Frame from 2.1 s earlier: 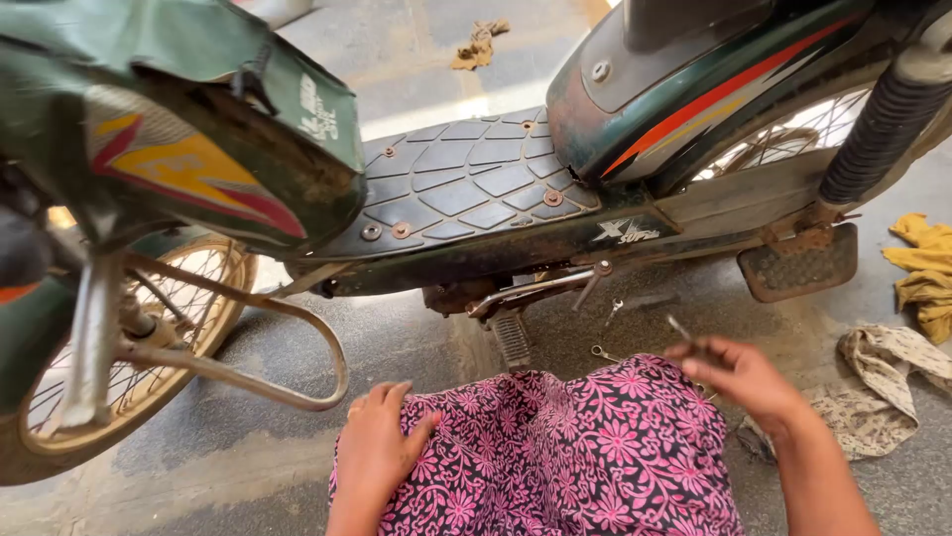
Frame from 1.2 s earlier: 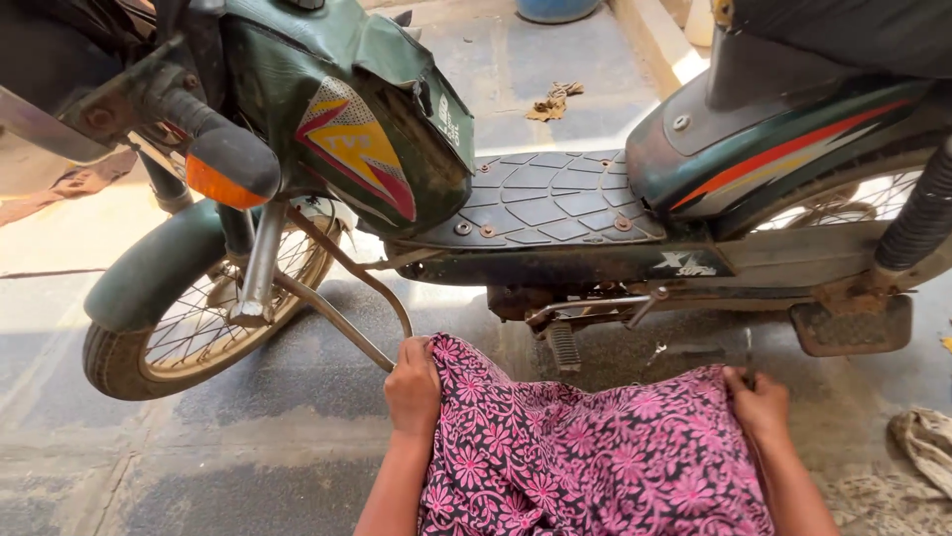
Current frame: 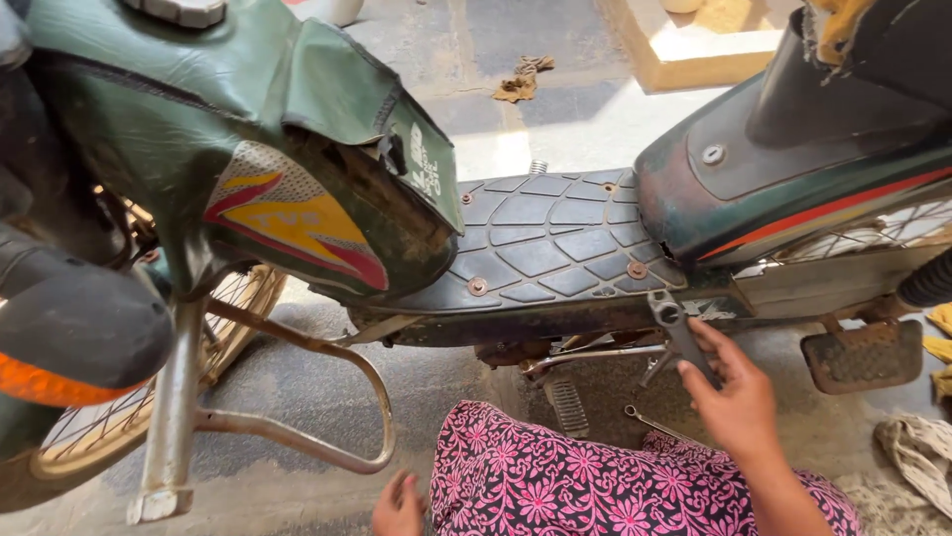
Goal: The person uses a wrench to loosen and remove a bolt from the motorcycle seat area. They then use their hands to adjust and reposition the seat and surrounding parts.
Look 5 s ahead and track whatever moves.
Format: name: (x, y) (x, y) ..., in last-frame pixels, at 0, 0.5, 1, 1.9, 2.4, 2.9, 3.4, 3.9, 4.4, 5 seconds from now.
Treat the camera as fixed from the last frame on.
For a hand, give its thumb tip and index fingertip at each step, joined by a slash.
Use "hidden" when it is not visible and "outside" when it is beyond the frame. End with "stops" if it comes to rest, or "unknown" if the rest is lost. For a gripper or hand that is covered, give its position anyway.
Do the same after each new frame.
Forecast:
flat dark metal wrench: (683, 337) (669, 307) (661, 312) (709, 370) (665, 366) (669, 366) (702, 337) (639, 305) (676, 336) (671, 342)
rusty bolt: (635, 270) (635, 270) (644, 273) hidden hidden hidden (611, 265) (586, 241) (624, 299) (627, 321)
right hand: (684, 362)/(697, 317) (668, 323)/(674, 296) (656, 336)/(664, 300) (719, 337)/(711, 331) (660, 336)/(660, 340) (667, 338)/(662, 339) (666, 332)/(682, 311) (623, 313)/(632, 283) (640, 323)/(640, 317) (633, 335)/(635, 327)

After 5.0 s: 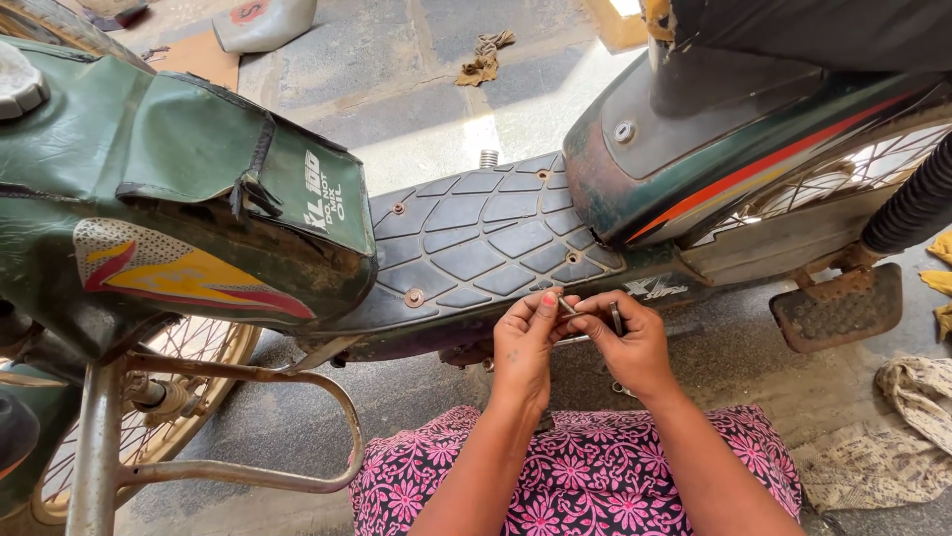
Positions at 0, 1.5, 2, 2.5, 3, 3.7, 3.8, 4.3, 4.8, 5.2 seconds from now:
flat dark metal wrench: (617, 320) (654, 332) (758, 434) (748, 424) (777, 379) (494, 333) (481, 338) (483, 325) (469, 316) (470, 304)
rusty bolt: (567, 305) (594, 330) hidden hidden hidden hidden hidden hidden hidden hidden
left hand: (549, 295)/(562, 291) (612, 333)/(564, 283) (561, 350)/(555, 326) (493, 392)/(488, 370) (495, 403)/(490, 384) (416, 341)/(406, 321) (426, 336)/(414, 317) (422, 327)/(414, 310) stops
right hand: (578, 317)/(582, 309) (621, 333)/(615, 324) (745, 424)/(749, 430) (739, 418)/(747, 420) (760, 374)/(774, 354) (494, 351)/(484, 301) (488, 360)/(476, 315) (489, 329)/(486, 310) (476, 335)/(470, 304) (480, 317)/(468, 291)

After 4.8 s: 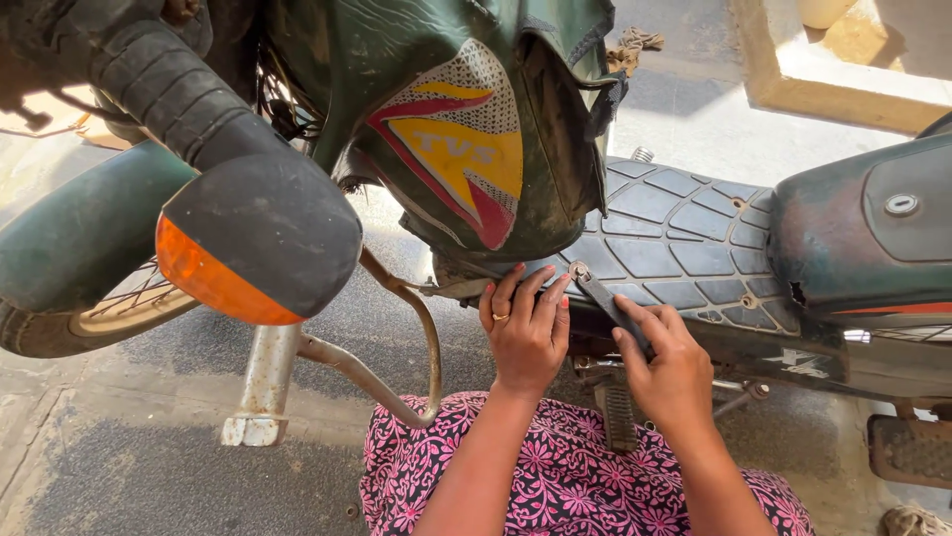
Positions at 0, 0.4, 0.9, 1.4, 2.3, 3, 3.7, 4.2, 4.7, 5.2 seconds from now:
flat dark metal wrench: (613, 310) (616, 298) (599, 302) (584, 308) (609, 302) (599, 308) (616, 300) (590, 313) (581, 320) (589, 313)
left hand: (563, 297)/(564, 277) (563, 297)/(563, 275) (559, 298)/(560, 274) (543, 300)/(547, 275) (550, 304)/(554, 284) (547, 305)/(552, 286) (550, 305)/(555, 286) (546, 310)/(552, 291) (532, 333)/(538, 333) (601, 385)/(590, 381)
right hand: (615, 332)/(619, 297) (623, 316)/(621, 283) (601, 327)/(605, 293) (574, 328)/(592, 300) (617, 328)/(622, 295) (595, 340)/(607, 299) (626, 333)/(630, 299) (580, 336)/(598, 306) (598, 345)/(599, 312) (601, 343)/(600, 313)

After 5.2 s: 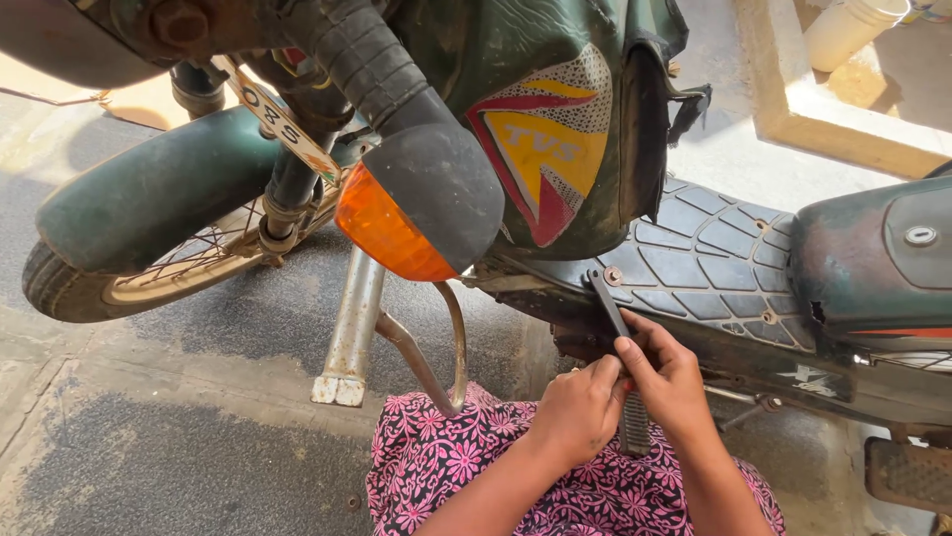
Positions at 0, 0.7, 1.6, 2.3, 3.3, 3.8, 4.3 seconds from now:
flat dark metal wrench: (611, 313) (633, 310) (637, 311) (604, 321) (572, 287) (602, 321) (631, 355)
left hand: (625, 380)/(613, 376) (621, 383)/(624, 365) (613, 384)/(612, 378) (585, 357)/(564, 367) (517, 278)/(519, 298) (520, 271)/(517, 287) (603, 415)/(613, 422)
right hand: (622, 342)/(621, 314) (642, 340)/(648, 312) (644, 337)/(652, 307) (598, 334)/(610, 320) (622, 331)/(618, 311) (548, 310)/(541, 276) (614, 381)/(636, 337)

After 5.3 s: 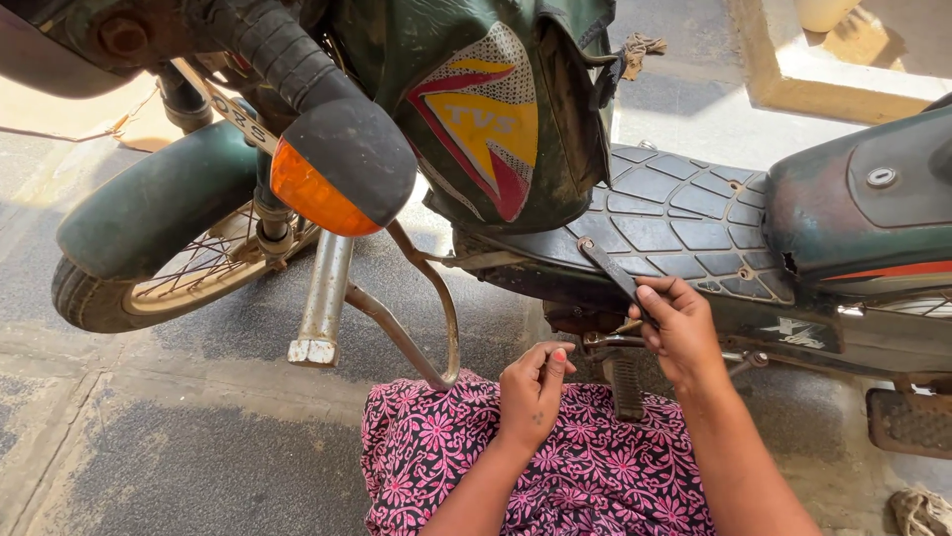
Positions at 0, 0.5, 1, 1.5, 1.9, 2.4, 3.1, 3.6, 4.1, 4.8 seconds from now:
flat dark metal wrench: (617, 277) (589, 280) (584, 281) (625, 279) (642, 238) (643, 213) (618, 282) (602, 285) (603, 283) (612, 283)
left hand: (563, 350)/(571, 348) (530, 342)/(535, 325) (486, 333)/(495, 320) (484, 330)/(497, 320) (487, 329)/(500, 319) (502, 328)/(516, 320) (506, 333)/(522, 330) stops
right hand: (643, 291)/(640, 284) (595, 301)/(593, 293) (586, 299)/(585, 289) (645, 295)/(643, 289) (677, 232)/(681, 232) (680, 195)/(675, 184) (652, 308)/(646, 300) (622, 314)/(616, 300) (611, 315)/(614, 296) (617, 311)/(634, 292)

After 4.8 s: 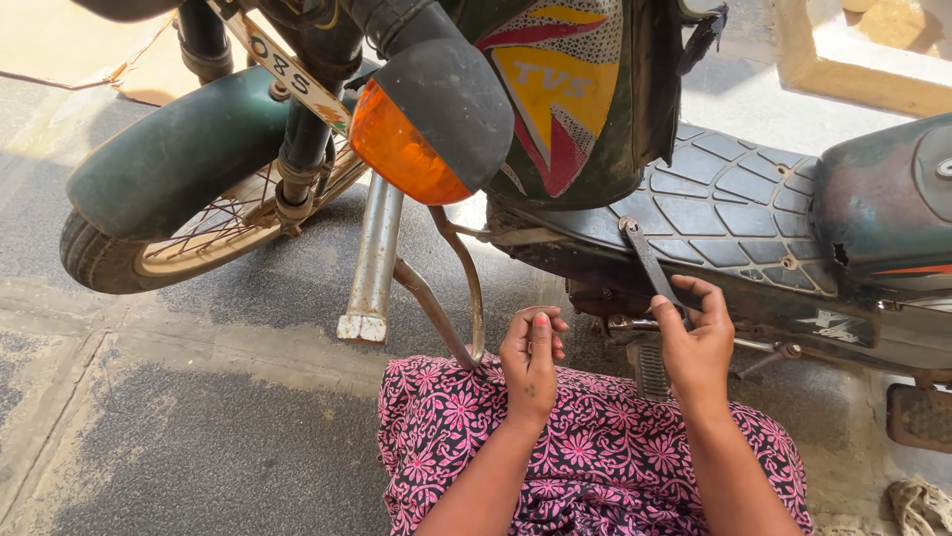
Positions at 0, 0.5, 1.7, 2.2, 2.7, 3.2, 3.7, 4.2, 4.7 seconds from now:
flat dark metal wrench: (653, 270) (649, 271) (653, 265) (663, 262) (646, 267) (665, 263) (671, 258) (684, 224) (644, 215)
right hand: (658, 299)/(676, 280) (650, 298)/(663, 281) (656, 296)/(671, 286) (677, 293)/(691, 275) (644, 305)/(664, 287) (684, 296)/(699, 273) (685, 287)/(702, 262) (713, 228)/(712, 200) (671, 158)/(653, 142)

